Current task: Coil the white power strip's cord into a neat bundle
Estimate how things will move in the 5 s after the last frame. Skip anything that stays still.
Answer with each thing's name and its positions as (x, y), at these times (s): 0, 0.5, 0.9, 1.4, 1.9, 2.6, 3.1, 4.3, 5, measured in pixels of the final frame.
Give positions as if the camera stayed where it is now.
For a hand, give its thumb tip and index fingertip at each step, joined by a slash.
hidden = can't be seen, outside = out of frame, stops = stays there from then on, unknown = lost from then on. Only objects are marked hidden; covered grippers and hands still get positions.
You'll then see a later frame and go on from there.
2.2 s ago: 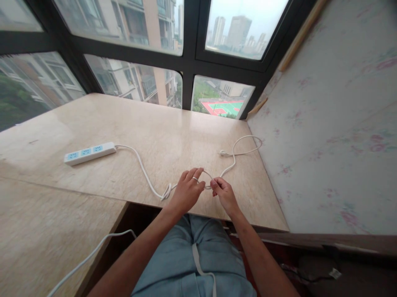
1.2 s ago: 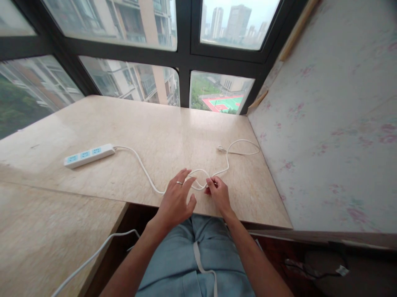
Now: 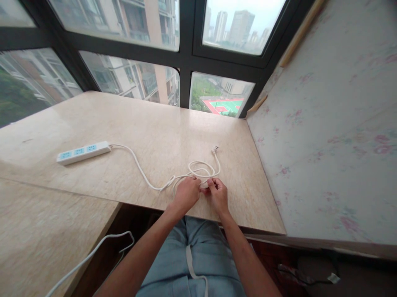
white power strip with cord: (84, 153) (83, 153) (81, 153) (81, 154) (82, 155) (71, 158) (76, 155) (83, 156) (73, 158)
left hand: (199, 187)/(200, 189) (184, 196)/(188, 199) (177, 209)/(178, 207) (209, 185)/(203, 189) (192, 201)/(196, 205) (162, 233)/(154, 242) (198, 187)/(189, 191) (211, 209)/(216, 209) (96, 166)/(109, 161)
right hand: (209, 179)/(208, 185) (215, 176)/(212, 182) (210, 178)/(209, 185) (210, 181)/(209, 187) (215, 174)/(213, 180) (211, 172)/(212, 177) (211, 173)/(212, 179) (211, 175)/(210, 178) (214, 166)/(216, 166)

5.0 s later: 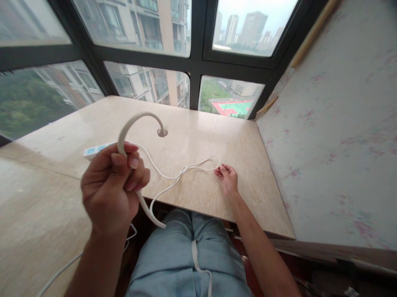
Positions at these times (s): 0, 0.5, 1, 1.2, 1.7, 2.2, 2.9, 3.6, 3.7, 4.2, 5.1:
white power strip with cord: (102, 149) (99, 149) (98, 148) (99, 149) (100, 148) (97, 149) (105, 149) (110, 146) (111, 146) (113, 145) (114, 141)
left hand: (126, 151)/(135, 149) (233, 153)/(240, 152) (194, 161)/(196, 158) (185, 175)/(183, 165) (172, 172)/(175, 169) (178, 176)/(182, 172) (177, 168)/(179, 168) (178, 166)/(179, 159) (184, 170)/(184, 163) (201, 179)/(204, 178) (203, 172)/(200, 166)
right hand: (220, 165)/(223, 165) (224, 204)/(211, 197) (248, 152)/(246, 156) (256, 141)/(254, 144) (247, 145)/(254, 140) (189, 167)/(183, 158) (214, 159)/(213, 157) (220, 179)/(219, 182) (218, 182)/(217, 183) (218, 195)/(212, 181) (210, 177)/(206, 168)

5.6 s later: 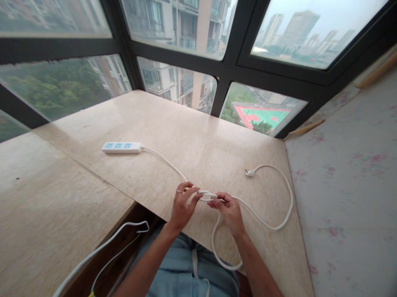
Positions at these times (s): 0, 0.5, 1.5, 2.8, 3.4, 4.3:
white power strip with cord: (122, 148) (121, 148) (131, 153) (159, 166) (172, 173) (193, 174)
right hand: (215, 199)/(214, 198) (218, 199)/(219, 193) (227, 200)/(227, 200) (226, 211)/(226, 199) (230, 202)/(227, 203) (214, 203)/(211, 205)

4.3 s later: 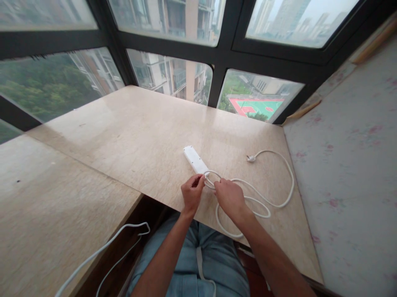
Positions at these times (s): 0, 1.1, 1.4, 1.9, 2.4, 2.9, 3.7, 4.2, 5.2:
white power strip with cord: (196, 162) (273, 189) (339, 182) (237, 137) (199, 128) (154, 146) (152, 152) (140, 158) (145, 157)
left hand: (203, 177)/(203, 176) (194, 173)/(194, 173) (190, 172)/(190, 173) (196, 176)/(195, 171) (199, 179)/(198, 167) (198, 179)/(198, 167) (197, 181)/(198, 167) (198, 179)/(199, 167) (203, 179)/(200, 170)
right hand: (219, 188)/(216, 190) (327, 187)/(328, 189) outside (272, 112)/(273, 120) (209, 107)/(212, 114) (163, 115)/(166, 121) (179, 136)/(178, 140) (174, 152)/(169, 143) (254, 196)/(250, 185)

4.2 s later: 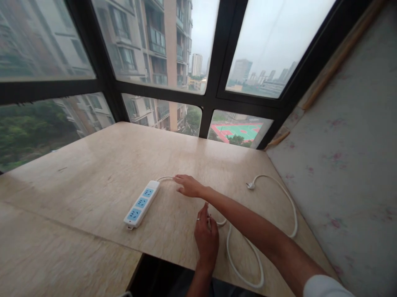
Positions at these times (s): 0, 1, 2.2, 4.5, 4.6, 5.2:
white power strip with cord: (142, 204) (151, 204) (128, 204) (135, 203) (134, 204) (131, 202)
left hand: (209, 219)/(207, 204) (214, 219)/(208, 207) (141, 204)/(147, 189) (274, 259)/(267, 262) (270, 250)/(264, 257) (260, 236)/(259, 250)
right hand: (178, 190)/(172, 180) (268, 229)/(260, 217) (276, 227)/(267, 223) (271, 252)/(265, 254) (274, 243)/(267, 243) (248, 181)/(253, 185)

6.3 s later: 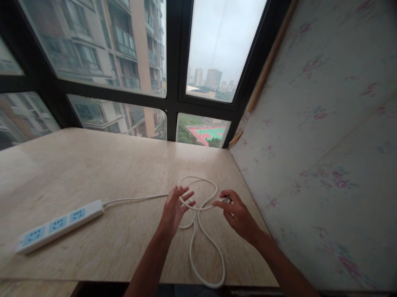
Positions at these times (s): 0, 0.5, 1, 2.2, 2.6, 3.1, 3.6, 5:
white power strip with cord: (61, 226) (66, 225) (67, 224) (78, 220) (77, 220) (73, 221) (75, 223) (67, 226)
left hand: (182, 188)/(182, 187) (189, 198)/(187, 194) (184, 204)/(181, 199) (207, 197)/(208, 206) (199, 200)/(204, 210) (190, 199)/(199, 212) (191, 205)/(197, 230) (169, 203)/(183, 201)
right hand: (226, 208)/(211, 206) (222, 200)/(222, 190) (204, 197)/(202, 201) unknown

